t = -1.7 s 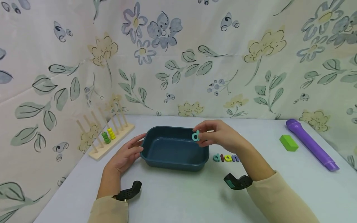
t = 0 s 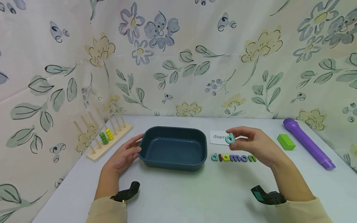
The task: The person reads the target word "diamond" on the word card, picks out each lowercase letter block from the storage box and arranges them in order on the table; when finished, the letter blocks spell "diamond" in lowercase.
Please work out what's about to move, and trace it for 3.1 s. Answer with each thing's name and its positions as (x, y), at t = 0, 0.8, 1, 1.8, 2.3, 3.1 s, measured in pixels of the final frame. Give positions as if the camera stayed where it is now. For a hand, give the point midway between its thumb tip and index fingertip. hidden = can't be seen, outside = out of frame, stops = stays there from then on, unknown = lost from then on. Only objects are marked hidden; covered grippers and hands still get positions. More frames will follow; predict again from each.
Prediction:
teal lowercase letter d block: (230, 139) (250, 139) (254, 139) (262, 152) (262, 157) (260, 157)
right hand: (229, 140) (251, 139) (255, 140) (263, 152) (262, 157) (260, 158)

